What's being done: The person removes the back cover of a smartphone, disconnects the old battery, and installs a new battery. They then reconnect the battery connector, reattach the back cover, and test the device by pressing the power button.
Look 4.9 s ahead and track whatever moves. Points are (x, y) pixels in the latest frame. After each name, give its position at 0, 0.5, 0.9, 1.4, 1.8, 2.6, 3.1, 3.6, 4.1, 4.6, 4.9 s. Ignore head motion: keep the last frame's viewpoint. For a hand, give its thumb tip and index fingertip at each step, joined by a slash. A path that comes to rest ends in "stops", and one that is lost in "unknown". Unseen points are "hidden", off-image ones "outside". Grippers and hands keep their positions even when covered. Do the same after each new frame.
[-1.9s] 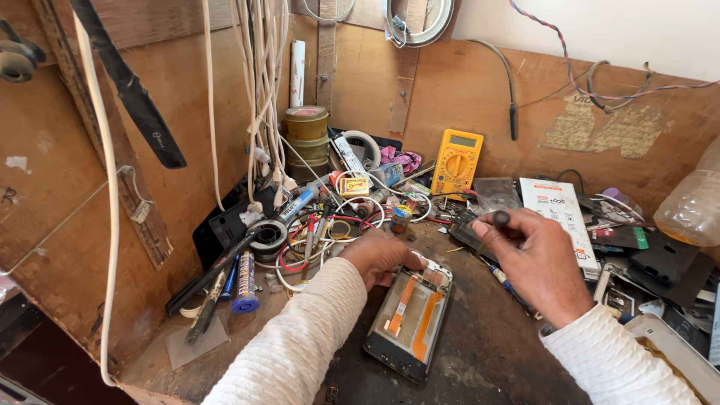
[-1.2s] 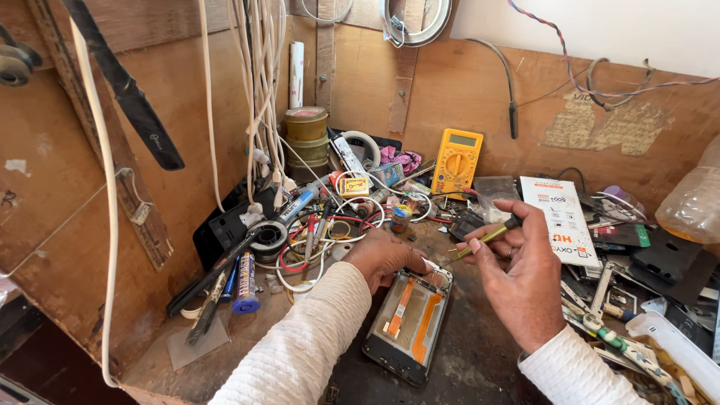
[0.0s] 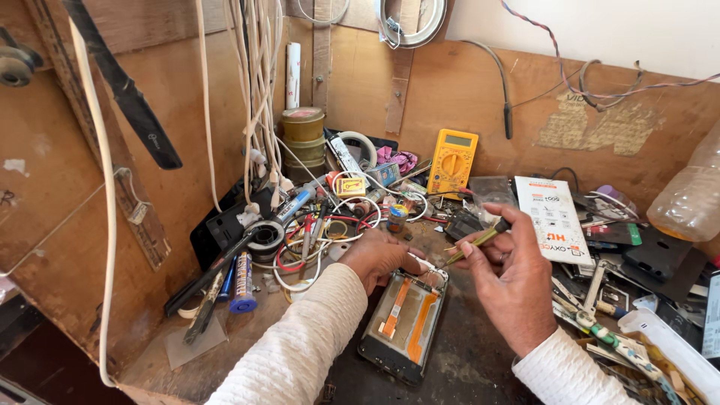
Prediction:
yellow screwdriver with black cap: (476, 242) (472, 241) (472, 242) (465, 244) (458, 233) stops
right hand: (467, 246)/(486, 207) (464, 245)/(484, 206) (463, 247)/(483, 206) (449, 241)/(471, 226) (443, 236)/(464, 224) (444, 236)/(465, 224) (441, 239)/(456, 214) (438, 241)/(453, 217) (436, 238)/(458, 222) (441, 244)/(458, 223) (429, 238)/(455, 222)

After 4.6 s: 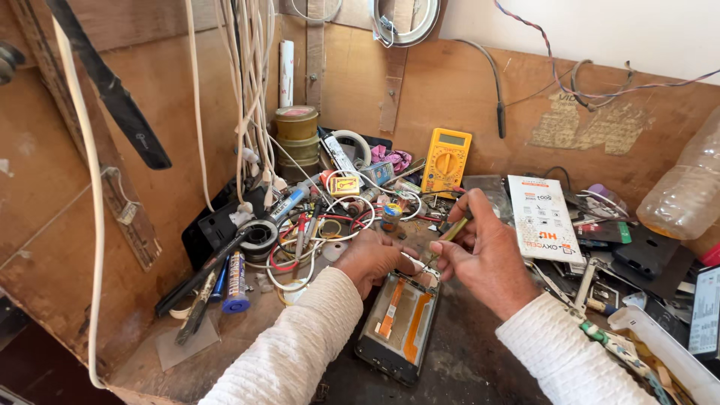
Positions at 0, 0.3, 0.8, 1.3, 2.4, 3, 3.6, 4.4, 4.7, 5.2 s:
yellow screwdriver with black cap: (451, 233) (447, 233) (448, 233) (448, 233) (474, 236) (494, 252) (486, 255) (503, 243) (491, 252) (490, 270)
left hand: (416, 273)/(415, 259) (415, 274)/(414, 258) (419, 274)/(416, 260) (416, 271)/(414, 261) (417, 264)/(413, 255) (429, 273)/(429, 257) (432, 277)/(432, 258) (429, 272)/(434, 263) (422, 272)/(432, 260) (429, 278)/(435, 262)
right hand: (435, 243)/(452, 222) (423, 237)/(449, 221) (426, 237)/(453, 221) (430, 238)/(453, 222) (457, 235)/(477, 218) (486, 248)/(501, 226) (476, 252)/(495, 225) (483, 245)/(480, 237) (466, 257)/(464, 249) (457, 272)/(462, 267)

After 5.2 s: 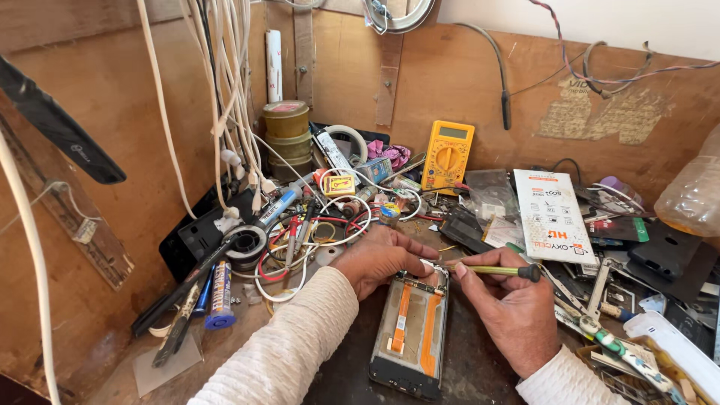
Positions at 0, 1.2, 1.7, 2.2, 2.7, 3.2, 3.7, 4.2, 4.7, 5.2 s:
opened smartphone: (411, 328) (411, 330) (412, 331) (407, 323) (405, 323) (404, 317) (406, 310) (413, 308) (415, 312) (417, 314)
yellow screwdriver with black cap: (495, 270) (496, 270) (492, 274) (504, 264) (561, 262) (498, 303) (500, 311) (516, 328) stops
left hand: (431, 279)/(437, 261) (429, 277)/(436, 260) (431, 278)/(436, 259) (425, 274)/(429, 257) (427, 269)/(428, 260) (425, 262)/(421, 251) (411, 269)/(415, 252) (413, 264)/(408, 254) stops
right hand: (460, 272)/(465, 267) (460, 270)/(463, 265) (458, 275)/(464, 273) (469, 261)/(469, 259) (538, 268)/(538, 271) (503, 325)/(515, 321) (503, 329)/(516, 323) (502, 260)/(496, 255) (496, 254)/(508, 237) (493, 257)/(512, 226)

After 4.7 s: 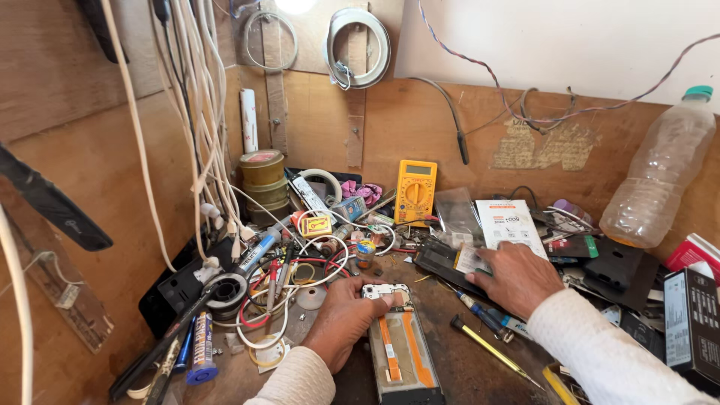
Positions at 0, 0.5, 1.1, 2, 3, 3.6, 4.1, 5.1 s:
opened smartphone: (401, 345) (402, 347) (406, 346) (405, 345) (404, 342) (412, 375) (412, 365) (411, 341)
white phone battery with yellow edges: (469, 260) (472, 260) (476, 257) (477, 257) (495, 218) (418, 325) (414, 337) (411, 343)
left hand: (398, 298)/(393, 290) (399, 297)/(394, 289) (400, 298)/(395, 289) (400, 300)/(396, 292) (399, 295)/(396, 286) (378, 274)/(391, 283) stops
right hand: (472, 279)/(481, 261) (470, 282)/(485, 250) (474, 279)/(485, 246) (474, 276)/(483, 249) (513, 210)/(514, 202) (439, 299)/(434, 289) (432, 307)/(429, 299) (425, 323)/(428, 301)

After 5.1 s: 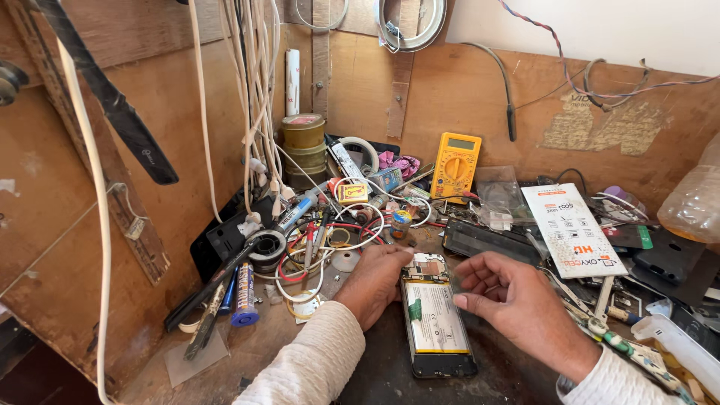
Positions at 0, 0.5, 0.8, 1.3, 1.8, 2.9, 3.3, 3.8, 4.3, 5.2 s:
opened smartphone: (435, 316) (435, 316) (434, 317) (431, 320) (438, 316) (437, 320) (436, 320) (434, 317) (427, 312) (440, 298)
white phone battery with yellow edges: (436, 317) (437, 318) (434, 319) (428, 321) (437, 321) (437, 321) (437, 321) (437, 321) (426, 315) (441, 301)
left hand: (412, 250)/(422, 254) (425, 273)/(424, 257) (426, 273)/(426, 256) (425, 278)/(427, 257) (433, 270)/(427, 258) (439, 271)/(428, 258) (435, 270)/(428, 260) (414, 254)/(421, 262) (417, 256)/(426, 255) (435, 283)/(437, 256)
right hand: (453, 299)/(458, 278) (456, 305)/(455, 270) (447, 312)/(446, 277) (440, 321)/(440, 278) (483, 291)/(475, 270) (446, 280)/(452, 269) (454, 277)/(458, 270) (454, 306)/(460, 284) (436, 357)/(436, 313) (455, 302)/(453, 308)

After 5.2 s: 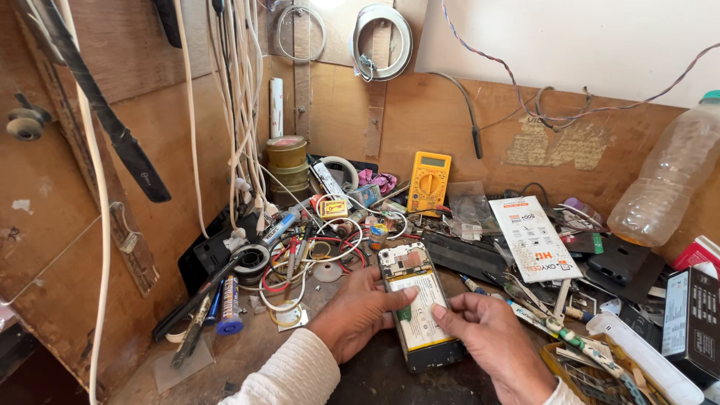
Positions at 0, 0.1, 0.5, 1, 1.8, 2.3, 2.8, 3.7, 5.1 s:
opened smartphone: (420, 307) (418, 307) (412, 309) (405, 301) (406, 306) (408, 307) (407, 306) (403, 303) (409, 301)
white phone battery with yellow edges: (421, 311) (420, 310) (413, 312) (407, 303) (409, 308) (411, 309) (410, 307) (404, 305) (411, 303)
black phone back cover: (465, 258) (465, 258) (465, 258) (465, 258) (461, 255) (470, 253) (524, 182) (453, 279) (420, 263)
left hand: (414, 292)/(416, 267) (415, 298)/(410, 273) (409, 302)/(404, 278) (401, 290)/(398, 268) (401, 295)/(398, 272) (403, 295)/(400, 272) (402, 294)/(399, 271) (399, 291)/(400, 271) (362, 245)/(404, 261)
right hand: (434, 311)/(433, 317) (430, 306)/(434, 316) (422, 313)/(430, 321) (515, 264)/(517, 261) (473, 279)/(472, 236) (478, 260)/(487, 236) (539, 182)/(535, 181) (495, 242)/(430, 247) (419, 278)/(433, 259)

